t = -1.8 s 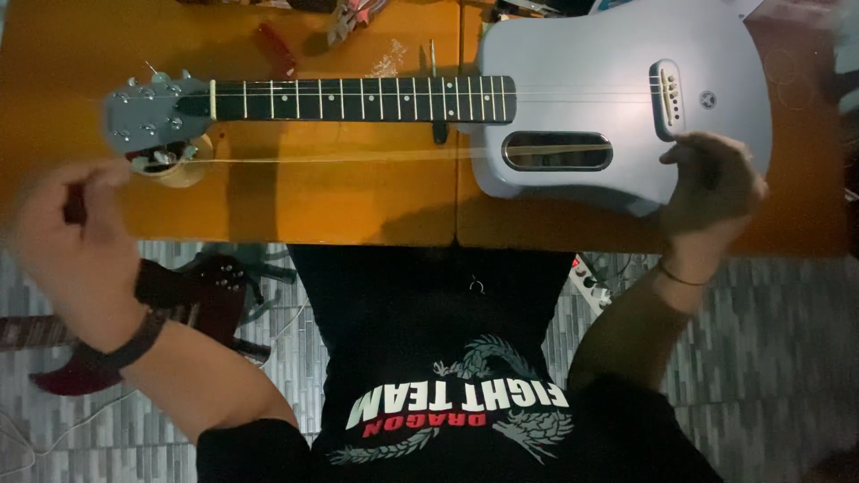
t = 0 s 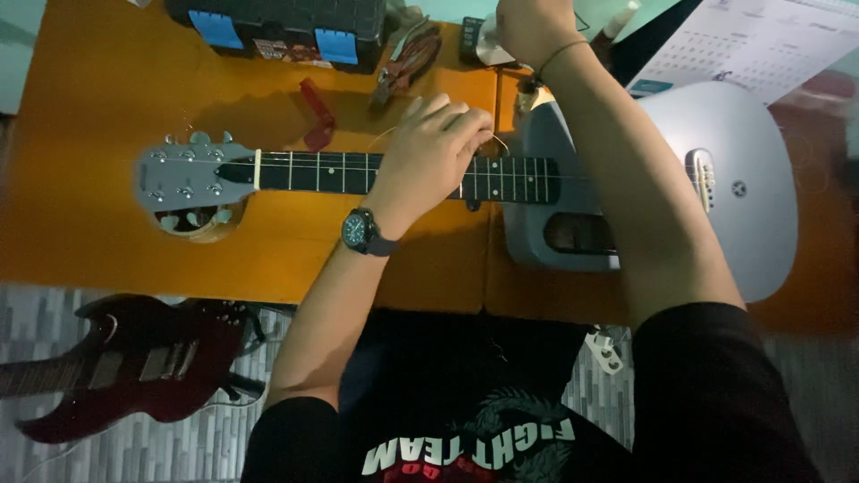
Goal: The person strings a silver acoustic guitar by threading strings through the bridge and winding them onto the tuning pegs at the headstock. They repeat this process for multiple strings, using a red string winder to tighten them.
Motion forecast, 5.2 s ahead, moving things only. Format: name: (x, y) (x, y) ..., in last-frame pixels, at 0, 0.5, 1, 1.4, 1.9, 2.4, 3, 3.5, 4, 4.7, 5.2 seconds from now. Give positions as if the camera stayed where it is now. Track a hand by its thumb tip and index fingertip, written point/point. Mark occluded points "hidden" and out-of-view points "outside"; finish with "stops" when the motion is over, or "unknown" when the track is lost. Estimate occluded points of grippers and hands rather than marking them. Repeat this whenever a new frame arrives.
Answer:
guitar string: (494, 140) (494, 144) (531, 144) (543, 158) (619, 165) (620, 163) (604, 157) (592, 159) (581, 154) stops
small white bridge pin: hidden hidden hidden (750, 177) (773, 199) (777, 201) (754, 195) (723, 184) (708, 186) stops
left hand: (488, 136)/(487, 133) (480, 141)/(488, 128) (510, 153)/(528, 143) (648, 177)/(646, 172) (727, 183)/(723, 184) (720, 181)/(719, 179) (700, 187)/(702, 187) (694, 174)/(692, 179) (684, 169)/(697, 175) (688, 169)/(699, 176) (680, 168)/(693, 177)

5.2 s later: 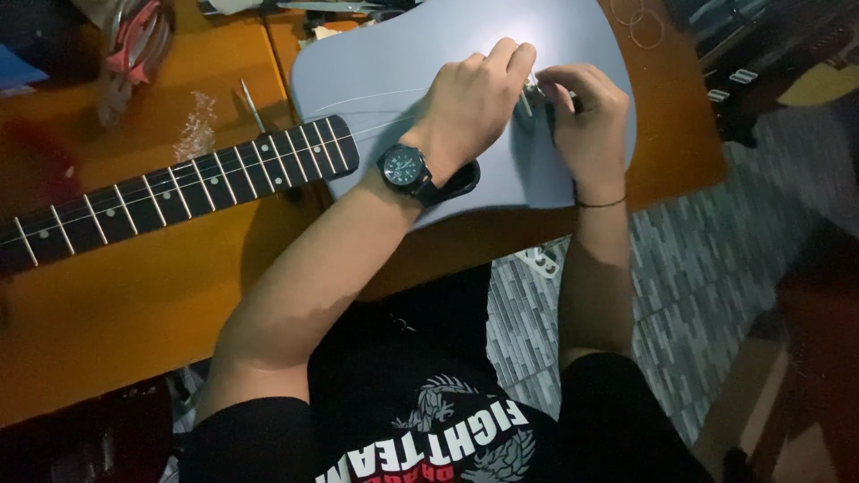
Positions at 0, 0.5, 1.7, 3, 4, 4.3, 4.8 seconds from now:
guitar string: (389, 93) (387, 92) (380, 101) outside outside (9, 279) outside
left hand: (496, 70)/(509, 77) (496, 70)/(510, 76) (483, 86)/(497, 85) outside outside outside outside
right hand: (552, 86)/(537, 82) (547, 89)/(532, 88) (542, 88)/(537, 99) (245, 138)/(279, 160) outside outside outside

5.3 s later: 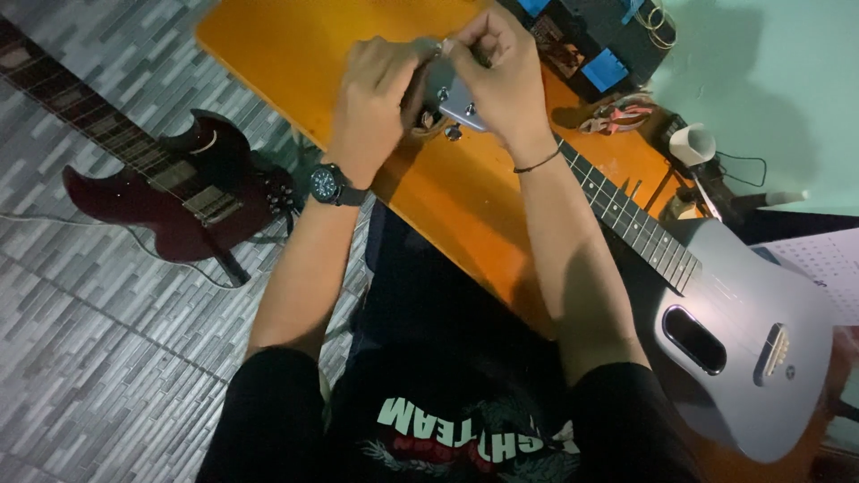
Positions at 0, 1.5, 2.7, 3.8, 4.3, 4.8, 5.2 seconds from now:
guitar string: (577, 164) (432, 76) (429, 75) (425, 74) (419, 80) (557, 159) (560, 158)
left hand: (427, 65)/(432, 57) (412, 85)/(417, 68) (410, 82)/(417, 67) (405, 79)/(413, 72) (390, 70)/(394, 72) (377, 60)/(384, 73) (416, 78)/(406, 60)
right hand: (453, 40)/(459, 51) (443, 64)/(455, 79) (446, 66)/(466, 85) (434, 68)/(441, 76) (433, 73)/(437, 75) (428, 79)/(433, 80) (435, 74)/(426, 73)

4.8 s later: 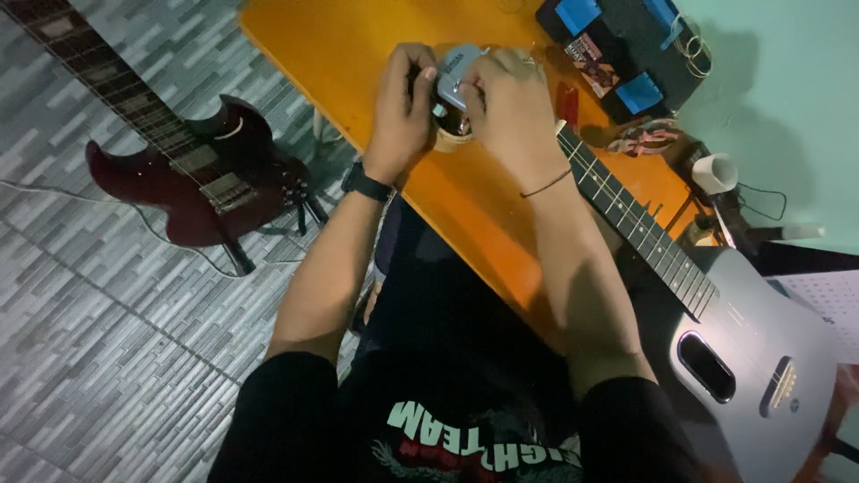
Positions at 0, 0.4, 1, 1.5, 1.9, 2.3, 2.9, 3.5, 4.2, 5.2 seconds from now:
red string winder: (569, 105) (569, 105) (569, 105) (569, 105) (569, 105) (569, 105) (569, 105) (569, 105) (569, 105) (478, 94)
guitar string: (591, 177) (593, 177) (532, 125) (475, 104) (519, 114) (652, 242) stops
roll of masking tape: (452, 127) (452, 127) (452, 127) (452, 127) (452, 127) (452, 127) (451, 130) (466, 130) (516, 79) (516, 79)
left hand: (427, 65)/(431, 78) (462, 86)/(453, 68) (443, 70)/(442, 86) (445, 76)/(447, 82) (447, 79)/(447, 82) (434, 79)/(433, 83) (417, 92)/(422, 99) (438, 92)/(443, 93) (435, 96)/(438, 99) (433, 78)/(435, 85)
right hand: (469, 87)/(475, 89) (478, 84)/(469, 82) (573, 145)/(560, 136) (511, 120)/(503, 109) (552, 110)/(572, 74) (530, 146)/(535, 88) (521, 156)/(521, 102) (523, 170)/(529, 119) (540, 172)/(540, 103) (573, 72)/(548, 52)

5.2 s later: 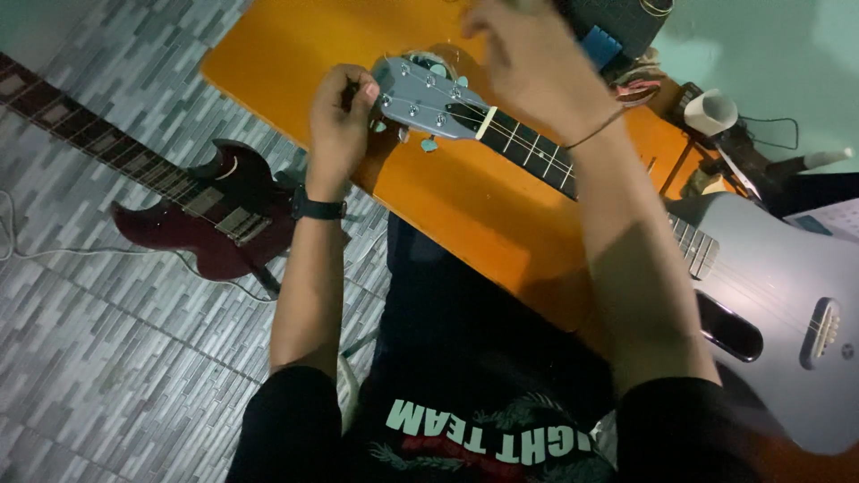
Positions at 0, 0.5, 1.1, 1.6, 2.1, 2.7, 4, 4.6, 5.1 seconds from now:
red string winder: (432, 87) (377, 93) (343, 115) (306, 139) (339, 151) (372, 132) (379, 134) (376, 131) (364, 123)
guitar string: (550, 164) (550, 164) (570, 173) (557, 175) (549, 173) (569, 175) (552, 174) stops
left hand: (369, 84)/(373, 90) (365, 90)/(369, 91) (414, 128)/(398, 114) (271, 145)/(280, 130) (357, 164)/(336, 136) (381, 148)/(355, 136) (375, 179)/(371, 153) (366, 190)/(375, 155) (317, 137)/(328, 118)
right hand: (494, 47)/(469, 33) (378, 91)/(382, 92) (379, 78)/(388, 93) (382, 75)/(380, 82) (381, 78)/(383, 76) (383, 76)/(383, 73) (381, 76)/(379, 72) (380, 81)/(375, 85) (384, 80)/(384, 84)

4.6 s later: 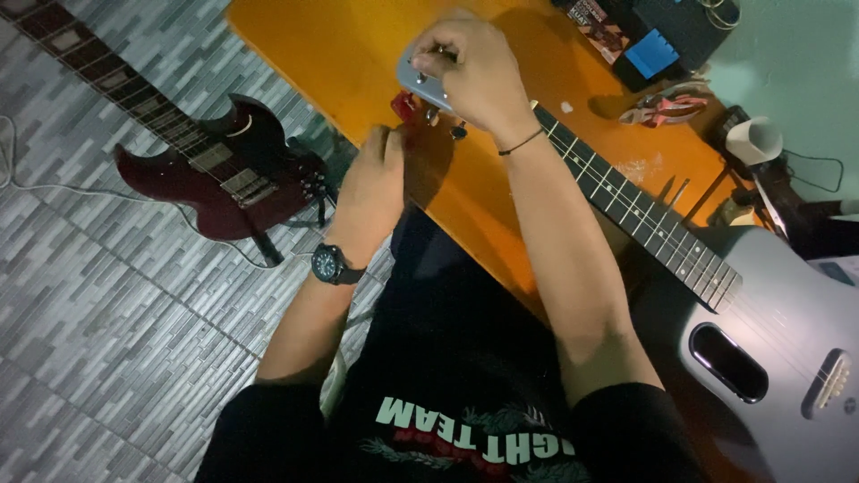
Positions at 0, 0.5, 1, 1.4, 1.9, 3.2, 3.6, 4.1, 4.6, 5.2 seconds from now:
red string winder: (405, 111) (395, 101) (409, 111) (413, 101) (411, 108) (413, 106) (416, 106) (397, 95) (411, 92) (417, 106)
guitar string: (604, 188) (611, 188) (616, 192) (616, 186) (615, 182) (620, 187) stops
left hand: (387, 173)/(402, 137) (344, 109)/(358, 89) (388, 157)/(399, 136) (405, 117)/(400, 110) (408, 139)/(405, 160) (388, 169)/(403, 137) (398, 163)/(409, 139) (355, 116)/(370, 93) (398, 100)/(397, 96) (401, 149)/(408, 123)
right hand: (421, 58)/(415, 62) (425, 57)/(425, 61) (424, 61)/(427, 65) (427, 58)/(430, 63) (427, 56)/(431, 64) (433, 56)/(432, 61) (428, 70)/(429, 72) (441, 59)/(444, 61) (449, 51)/(458, 60) (446, 51)/(449, 57)

